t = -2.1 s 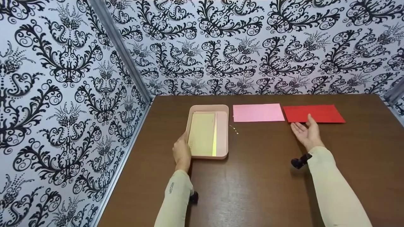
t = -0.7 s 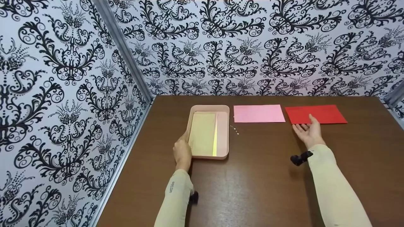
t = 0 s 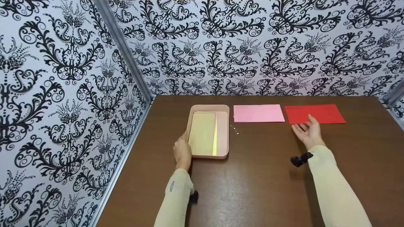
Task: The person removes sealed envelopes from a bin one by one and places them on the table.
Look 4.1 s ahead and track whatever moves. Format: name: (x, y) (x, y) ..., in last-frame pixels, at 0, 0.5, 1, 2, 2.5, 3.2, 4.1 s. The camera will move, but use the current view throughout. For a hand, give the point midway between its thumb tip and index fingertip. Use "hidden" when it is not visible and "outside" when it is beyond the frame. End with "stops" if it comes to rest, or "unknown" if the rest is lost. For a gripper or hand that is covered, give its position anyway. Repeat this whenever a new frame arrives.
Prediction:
right hand: (308, 120) (304, 119) (300, 120) (292, 120) (287, 120) (275, 119) (256, 118)

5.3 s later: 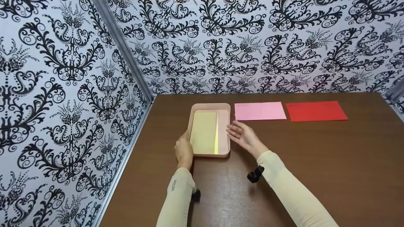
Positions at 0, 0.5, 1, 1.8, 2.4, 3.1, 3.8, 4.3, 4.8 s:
right hand: (235, 123) (228, 127) (222, 131) (220, 134) (219, 135) (218, 136) (217, 135) (213, 138) (210, 143)

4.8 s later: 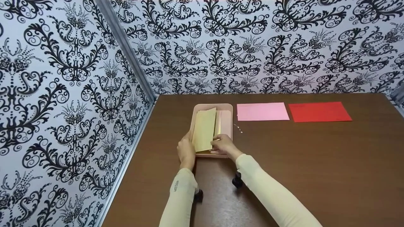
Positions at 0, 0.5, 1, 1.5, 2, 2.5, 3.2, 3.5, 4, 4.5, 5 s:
tan envelope: (205, 130) (204, 130) (206, 128) (208, 127) (212, 127) (216, 130) (222, 131) (225, 131) (228, 132) (232, 133) (236, 134)
right hand: (213, 143) (214, 142) (217, 141) (220, 141) (224, 143) (229, 144) (235, 147) (237, 148) (241, 149) (245, 150) (248, 151)

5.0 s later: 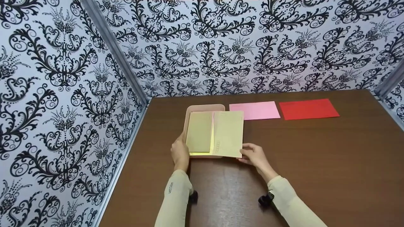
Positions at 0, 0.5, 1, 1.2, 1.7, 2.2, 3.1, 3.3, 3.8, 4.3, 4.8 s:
tan envelope: (229, 134) (234, 134) (240, 134) (242, 133) (249, 133) (255, 132) (270, 128) (274, 128) (291, 125) (304, 123) (315, 128)
right hand: (242, 150) (246, 151) (252, 151) (253, 151) (259, 150) (265, 150) (278, 146) (281, 145) (296, 143) (305, 141) (313, 142)

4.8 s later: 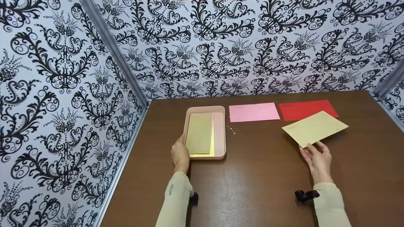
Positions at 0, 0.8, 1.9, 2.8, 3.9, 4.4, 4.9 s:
right hand: (313, 143) (315, 144) (311, 141) (310, 141) (297, 139) (293, 148) (292, 146)

